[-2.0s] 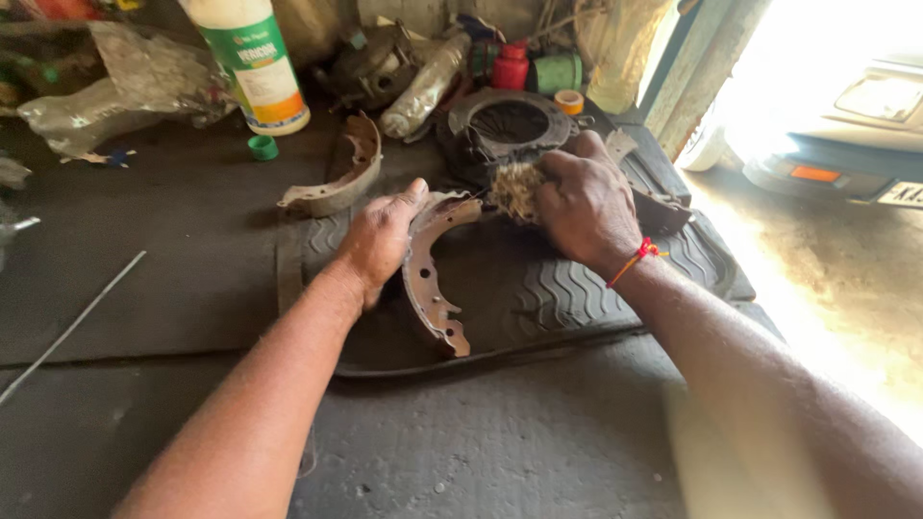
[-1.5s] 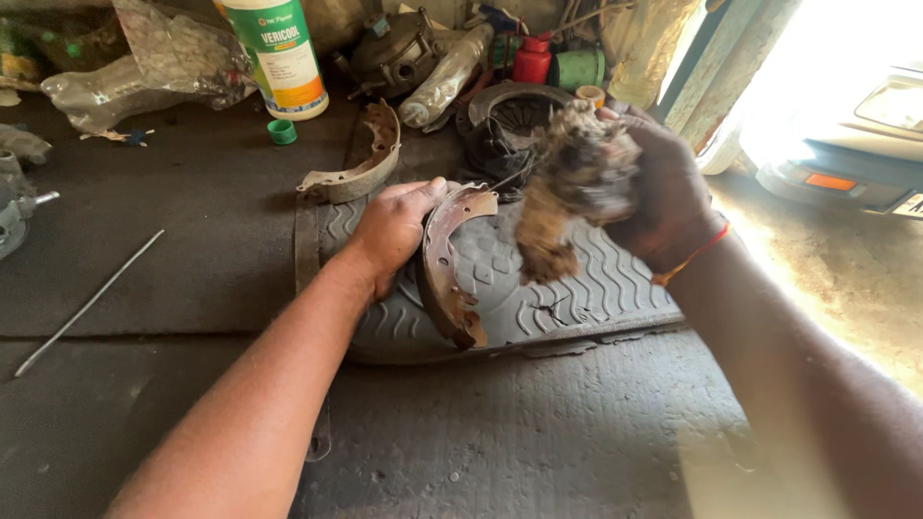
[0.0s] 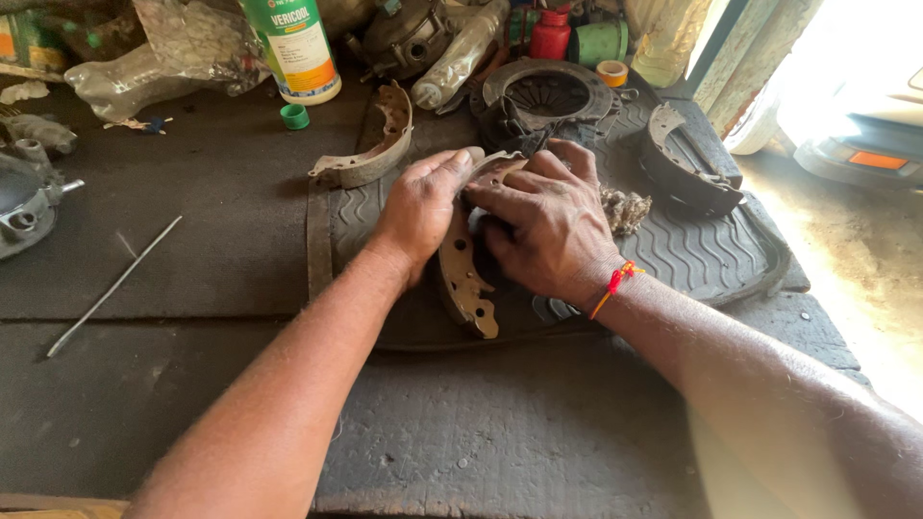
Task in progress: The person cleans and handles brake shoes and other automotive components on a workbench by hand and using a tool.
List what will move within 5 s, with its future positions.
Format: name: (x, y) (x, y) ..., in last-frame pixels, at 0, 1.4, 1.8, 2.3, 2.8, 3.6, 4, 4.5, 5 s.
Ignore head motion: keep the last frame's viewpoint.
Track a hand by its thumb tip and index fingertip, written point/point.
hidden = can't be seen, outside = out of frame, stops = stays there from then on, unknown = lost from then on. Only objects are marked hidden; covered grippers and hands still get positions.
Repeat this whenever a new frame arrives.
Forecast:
rusty curved brake shoe: (456, 254) (383, 195) (389, 198) (409, 206) (415, 198) (404, 207) (392, 198) (387, 212) (427, 226)
dirty cotton waste rag: (617, 211) (542, 210) (655, 129) (549, 160) (567, 165) (571, 163) (577, 166) (608, 146) (616, 160)
left hand: (460, 157)/(479, 154) (364, 108)/(361, 116) (365, 103)/(368, 109) (376, 101)/(378, 118) (397, 99)/(395, 120) (374, 93)/(376, 107) (368, 96)/(374, 108) (369, 93)/(374, 108) (367, 118)/(429, 125)
right hand: (494, 235)/(469, 191) (611, 179)/(611, 177) (735, 51)/(730, 53) (472, 244)/(468, 212) (460, 236)/(453, 218) (502, 258)/(460, 231) (468, 262)/(452, 234) (552, 202)/(554, 190) (529, 207)/(526, 185)

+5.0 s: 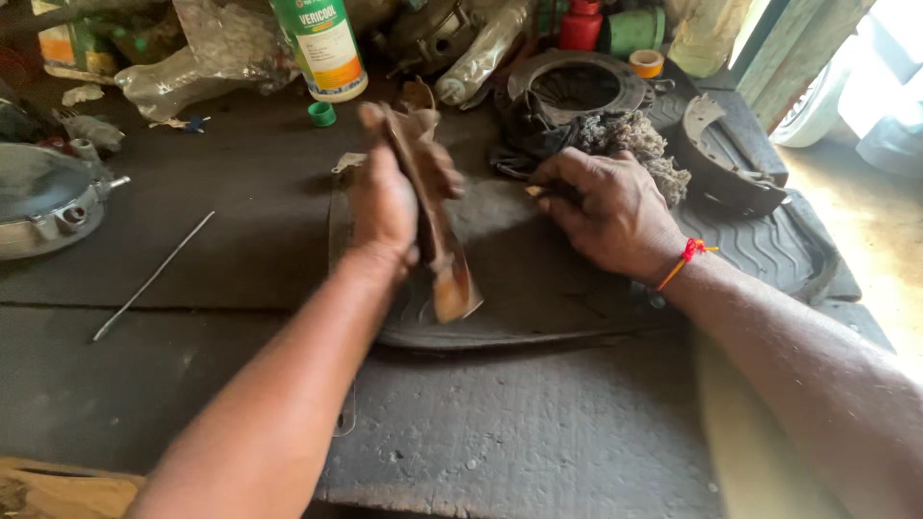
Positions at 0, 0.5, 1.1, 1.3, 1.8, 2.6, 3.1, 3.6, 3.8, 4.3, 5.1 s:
rusty curved brake shoe: (434, 223) (468, 249) (470, 244) (465, 244) (464, 244) (448, 232) (454, 233) (452, 236) (456, 241) (463, 254) (455, 248)
dirty cotton waste rag: (635, 151) (619, 154) (605, 160) (604, 159) (610, 163) (605, 175) (611, 171) (607, 162) (606, 164) (604, 174) (597, 169)
left hand: (371, 114)/(436, 119) (440, 123)/(478, 146) (436, 123)/(464, 139) (428, 117)/(456, 141) (441, 119)/(458, 142) (430, 120)/(440, 135) (435, 118)/(449, 140) (431, 116)/(449, 135) (431, 112)/(453, 133) (445, 115)/(463, 136) (437, 118)/(456, 141)
right hand: (541, 202)/(538, 179) (499, 192)/(509, 172) (467, 153)/(461, 137) (471, 181)/(448, 164) (512, 251)/(464, 228) (530, 284)/(469, 272) (521, 272)/(469, 253) (510, 254)/(493, 234) (481, 220)/(478, 197) (481, 242)/(472, 216) (518, 270)/(459, 250)

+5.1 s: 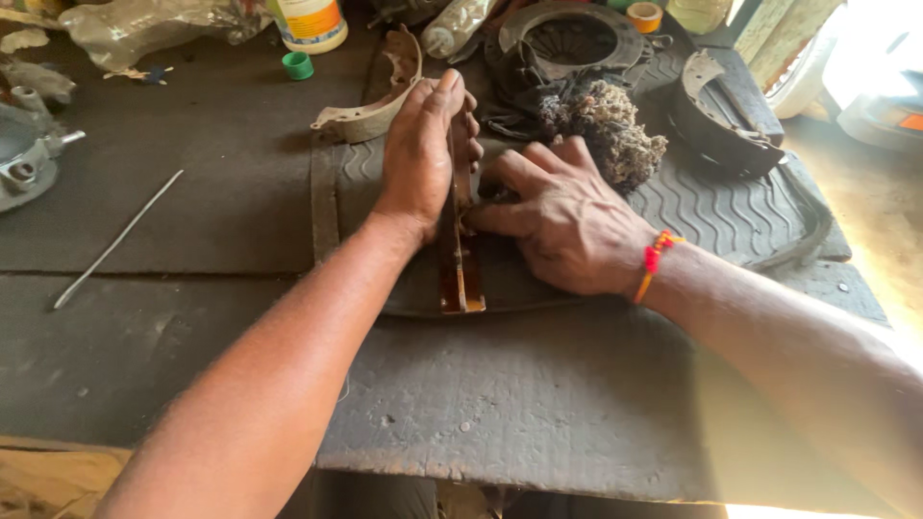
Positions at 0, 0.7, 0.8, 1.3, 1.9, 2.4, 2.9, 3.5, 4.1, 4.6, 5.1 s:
rusty curved brake shoe: (457, 216) (458, 211) (457, 211) (447, 212) (442, 190) (450, 190) (446, 177) (452, 181) (451, 184) (436, 194) (435, 176)
dirty cotton waste rag: (609, 133) (604, 136) (606, 135) (606, 122) (630, 128) (647, 134) (637, 134) (643, 137) (635, 141) (627, 139) (624, 148)
left hand: (442, 77)/(460, 104) (449, 76)/(465, 107) (447, 79)/(463, 110) (437, 76)/(451, 101) (404, 69)/(429, 84) (455, 91)/(435, 68) (438, 73)/(424, 54) (447, 79)/(418, 56) (445, 81)/(419, 59) (429, 79)/(398, 51) (420, 54)/(398, 37)
right hand: (523, 238)/(463, 216) (516, 267)/(474, 243) (521, 270)/(471, 242) (520, 230)/(479, 210) (667, 75)/(659, 53) (514, 230)/(492, 210) (487, 223)/(460, 196) (513, 253)/(473, 229) (527, 264)/(466, 231) (524, 245)/(484, 249) (487, 232)/(468, 198)

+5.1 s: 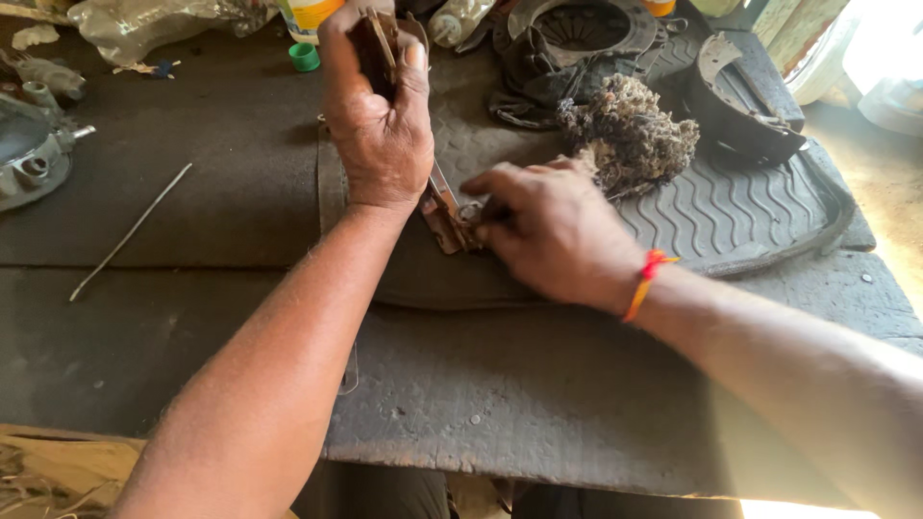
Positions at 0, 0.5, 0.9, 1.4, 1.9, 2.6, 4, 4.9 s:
rusty curved brake shoe: (433, 170) (439, 185) (433, 188) (436, 186) (423, 178) (420, 187) (396, 175) (437, 185)
left hand: (414, 42)/(390, 26) (422, 47)/(397, 29) (408, 48)/(368, 24) (408, 53)/(360, 20) (399, 61)/(362, 40) (408, 61)/(367, 27) (373, 41)/(376, 28) (430, 52)/(459, 68)
right hand: (488, 227)/(467, 192) (479, 250)/(461, 158) (488, 303)/(442, 188) (438, 364)/(417, 206) (445, 382)/(404, 231) (522, 258)/(481, 216) (494, 308)/(445, 217) (543, 232)/(505, 192)

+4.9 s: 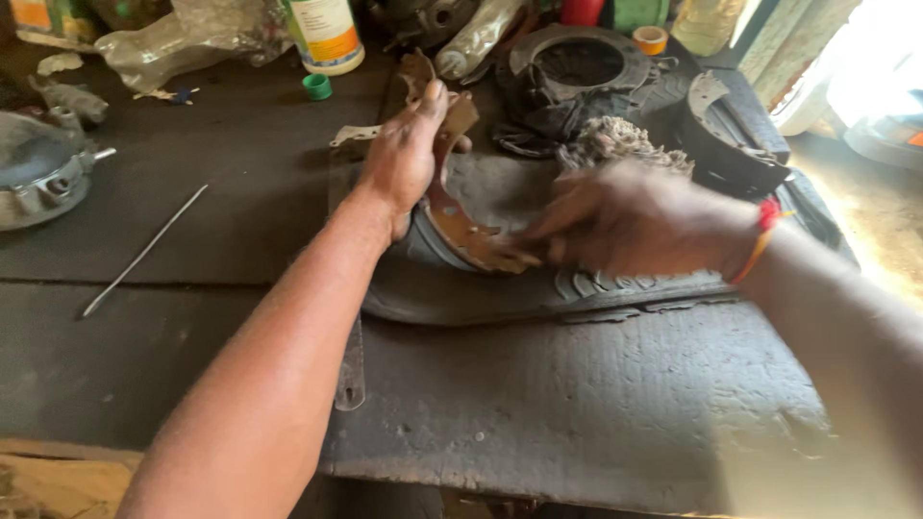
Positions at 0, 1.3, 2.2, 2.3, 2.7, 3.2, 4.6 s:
rusty curved brake shoe: (441, 205) (467, 218) (467, 212) (468, 211) (466, 214) (465, 203) (467, 217)
dirty cotton waste rag: (617, 151) (685, 142) (639, 142) (629, 146) (621, 149) (643, 131) (654, 132)
left hand: (436, 83)/(462, 96) (462, 157)/(468, 166) (493, 228)/(460, 158) (493, 231)/(481, 166) (488, 234)/(469, 164) (492, 222)/(462, 147) (474, 183)/(469, 158)
right hand: (542, 250)/(506, 212) (584, 178)/(564, 144) (503, 180)/(488, 158) (496, 195)/(468, 175) (511, 209)/(468, 177) (538, 178)/(499, 161) (531, 170)/(522, 156)

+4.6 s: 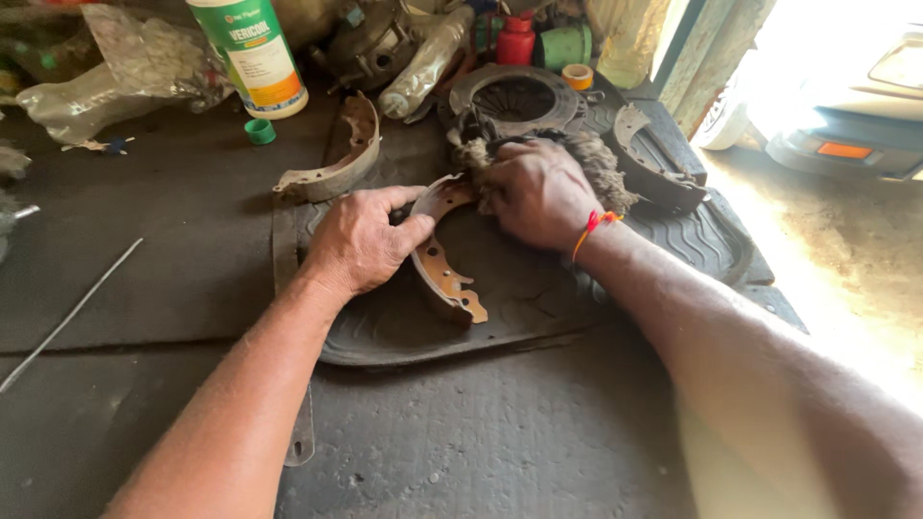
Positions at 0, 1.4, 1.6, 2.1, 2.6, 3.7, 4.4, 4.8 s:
dirty cotton waste rag: (594, 167) (564, 184) (605, 172) (625, 176) (607, 182) (618, 149) (637, 179) (640, 187)
thin metal rod: (72, 314) (72, 314) (72, 314) (72, 314) (72, 314) (72, 314) (72, 314) (180, 236)
left hand: (429, 220)/(424, 195) (428, 286)/(419, 203) (427, 280)/(419, 199) (418, 224)/(405, 216) (420, 222)/(407, 213) (307, 212)/(262, 207) (149, 235)/(115, 238) (118, 253)/(110, 248)
right hand: (484, 204)/(475, 191) (434, 229)/(432, 211) (490, 175)/(497, 155) (522, 164)/(502, 151) (488, 217)/(457, 199) (555, 150)/(549, 134) stops

